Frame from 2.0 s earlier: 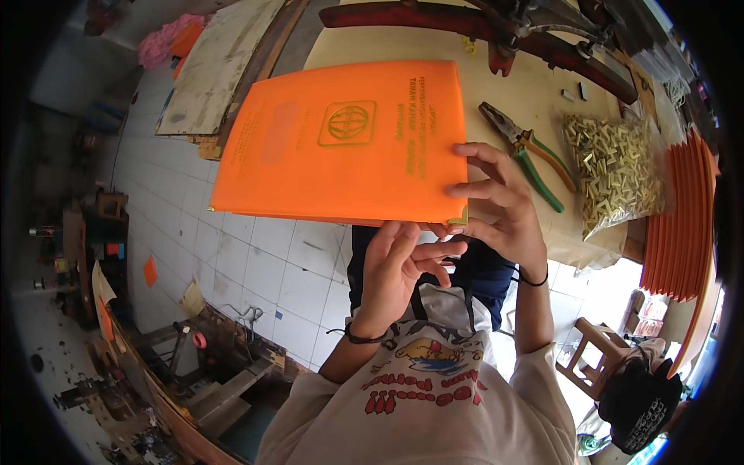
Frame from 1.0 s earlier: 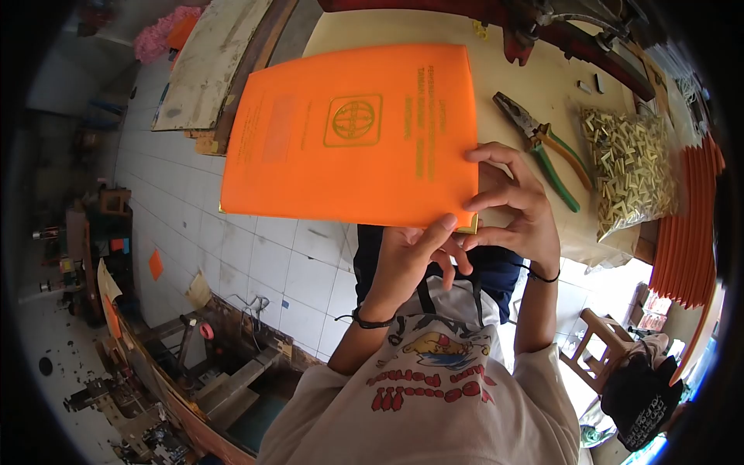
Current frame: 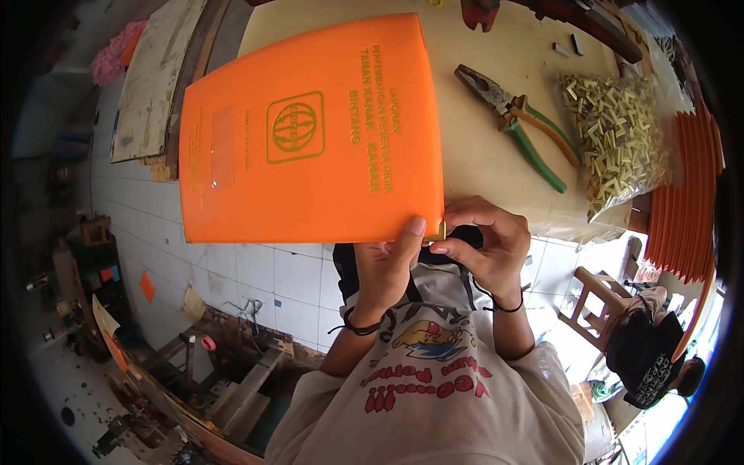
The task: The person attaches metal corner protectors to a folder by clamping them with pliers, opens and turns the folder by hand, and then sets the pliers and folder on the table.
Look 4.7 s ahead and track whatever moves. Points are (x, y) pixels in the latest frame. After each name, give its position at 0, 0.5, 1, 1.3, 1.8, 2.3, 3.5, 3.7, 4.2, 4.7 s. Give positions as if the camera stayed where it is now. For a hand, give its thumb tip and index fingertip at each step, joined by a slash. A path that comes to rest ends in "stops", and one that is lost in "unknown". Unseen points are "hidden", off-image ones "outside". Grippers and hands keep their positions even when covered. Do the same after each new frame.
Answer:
orange folder with gold lettering: (314, 137) (311, 142) (293, 159) (296, 160) (289, 170) stops
pliers with green and orange handles: (511, 110) (511, 110) (525, 179) (492, 276) (476, 290) (476, 293) (473, 292) (474, 293) (478, 289) (471, 294)
left hand: (416, 216)/(418, 214) (417, 221)/(412, 209) (397, 253)/(405, 245) (394, 256)/(406, 251) (368, 268)/(389, 256) (386, 263)/(395, 250) (385, 263)/(400, 244) (382, 262)/(398, 244) (383, 262)/(400, 247) (384, 261)/(399, 241)
right hand: (433, 248)/(446, 219) (501, 184)/(530, 139) (531, 205)/(542, 205) (498, 310)/(487, 306) (500, 328)/(478, 318) (513, 322)/(478, 310) (523, 317)/(475, 301) (521, 314)/(474, 300) (522, 306)/(490, 302) (523, 314)/(472, 289)

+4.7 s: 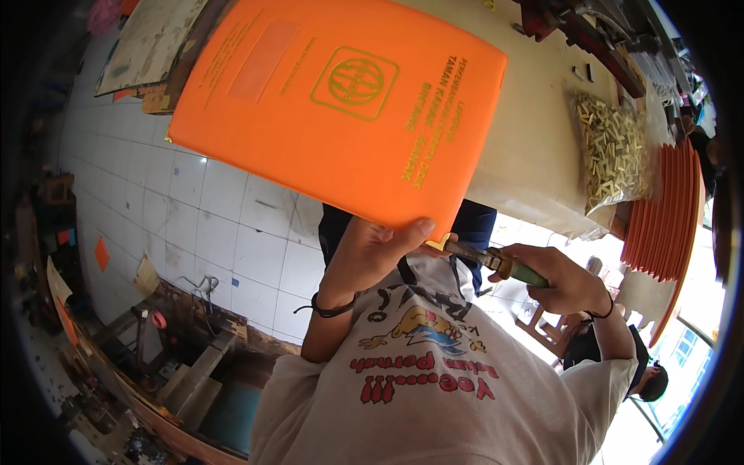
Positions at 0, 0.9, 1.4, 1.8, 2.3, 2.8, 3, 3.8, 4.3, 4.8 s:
orange folder with gold lettering: (344, 105) (396, 100) (388, 103) (383, 105) (380, 109) stops
left hand: (429, 216)/(440, 200) (505, 180)/(518, 182) (494, 186)/(508, 189) (491, 190)/(507, 189) (491, 192)/(506, 194) (490, 192)/(505, 193) (487, 196)/(499, 197) (488, 194)/(502, 195) (498, 202)/(507, 191) (514, 225)/(512, 194)
right hand: (536, 286)/(494, 259) (494, 317)/(487, 267) (487, 315)/(477, 276) (483, 309)/(473, 277) (481, 295)/(477, 279) (483, 291)/(480, 279) (483, 295)/(479, 277) (476, 306)/(476, 263) (485, 281)/(485, 266) (476, 279)/(477, 269)

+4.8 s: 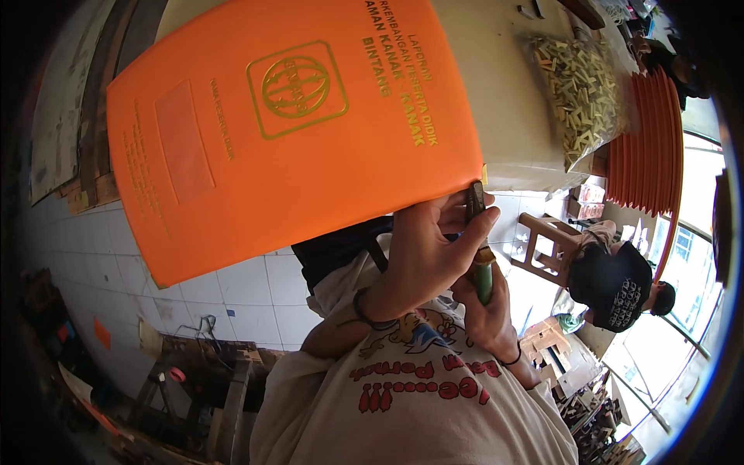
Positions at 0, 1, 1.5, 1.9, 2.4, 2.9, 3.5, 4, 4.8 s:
left hand: (491, 218)/(480, 180) (463, 187)/(475, 174) (453, 181)/(472, 175) (455, 182)/(475, 174) (444, 209)/(452, 186) (449, 199)/(454, 185) stops
right hand: (461, 275)/(459, 263) (459, 293)/(452, 269) (462, 307)/(452, 266) (468, 299)/(452, 271) (468, 300)/(456, 269) (470, 305)/(454, 267) (464, 310)/(451, 264) (468, 310)/(456, 258) (465, 303)/(450, 272)

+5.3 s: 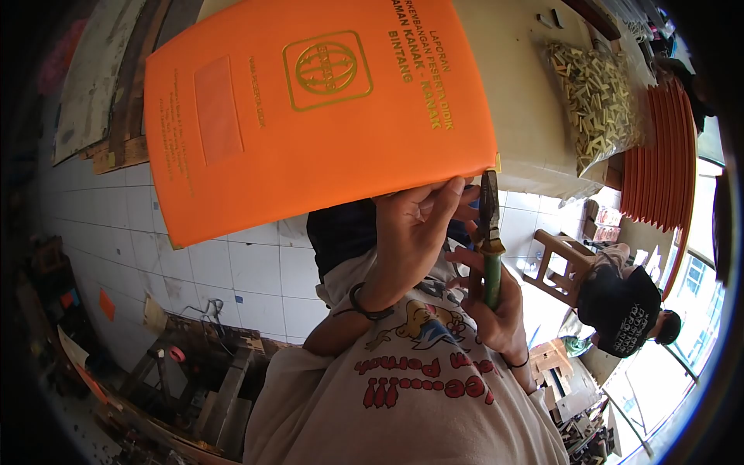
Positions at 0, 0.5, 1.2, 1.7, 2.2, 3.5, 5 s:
orange folder with gold lettering: (321, 105) (320, 105) (321, 105) (321, 104) (320, 104) (332, 102) (294, 104)
pliers with green and orange handles: (491, 243) (491, 244) (490, 244) (490, 243) (491, 242) (525, 244) (446, 273)
right hand: (473, 303)/(460, 253) (476, 296)/(465, 274) (470, 301)/(458, 275) (473, 303)/(457, 263) (478, 290)/(473, 275) (509, 310)/(495, 259) (472, 313)/(427, 272)

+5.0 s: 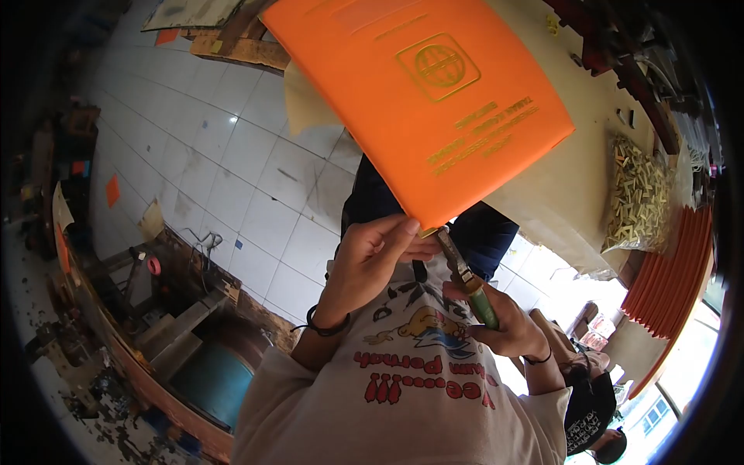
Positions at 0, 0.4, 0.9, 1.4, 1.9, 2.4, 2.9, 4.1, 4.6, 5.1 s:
orange folder with gold lettering: (421, 84) (419, 88) (424, 89) (425, 82) (454, 74) (486, 72) (478, 67) (437, 71) stops
pliers with green and orange handles: (468, 282) (470, 281) (487, 285) (489, 280) (528, 271) (522, 251) (521, 245) (519, 268) stops
left hand: (413, 221)/(431, 218) (428, 230)/(437, 218) (431, 228)/(421, 188) (433, 224)/(432, 180) (464, 222)/(485, 176) (508, 220)/(514, 167) (505, 214)/(510, 162) (457, 222)/(427, 168) (451, 219)/(428, 167) (454, 215)/(440, 168)
right hand: (475, 329)/(454, 274) (475, 328)/(452, 284) (492, 330)/(471, 280) (489, 326)/(470, 282) (491, 300)/(498, 297) (486, 269)/(495, 263) (483, 257)/(496, 261) (530, 315)/(510, 265) (533, 310)/(509, 265) (537, 303)/(508, 264)

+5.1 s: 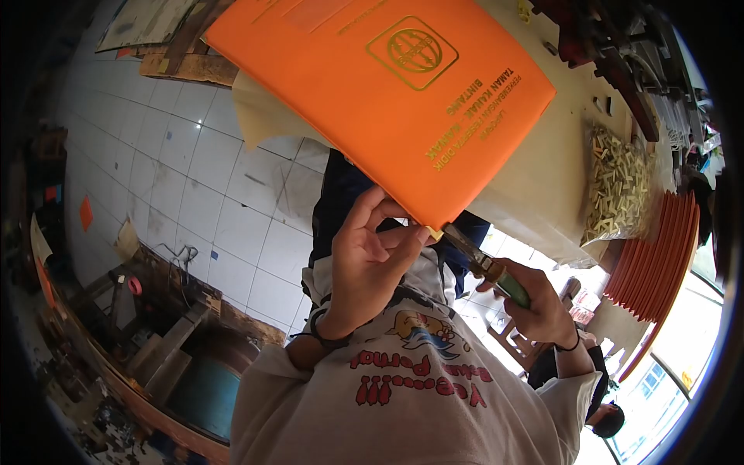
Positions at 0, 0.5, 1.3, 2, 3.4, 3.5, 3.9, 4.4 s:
orange folder with gold lettering: (392, 76) (392, 75) (393, 73) (394, 74) (400, 51) (406, 76) outside (357, 130)
pliers with green and orange handles: (492, 269) (489, 269) (487, 265) (486, 264) (582, 166) stops
left hand: (421, 231)/(403, 180) (420, 228)/(401, 176) (420, 227)/(401, 177) (419, 225)/(400, 177) (386, 135)/(435, 127) (390, 159)/(437, 151) unknown
right hand: (515, 306)/(483, 269) (515, 310)/(481, 260) (512, 296)/(486, 282) (510, 302)/(483, 257) (566, 197)/(585, 180) (566, 198)/(586, 181) (563, 215)/(594, 197) (494, 222)/(499, 172)

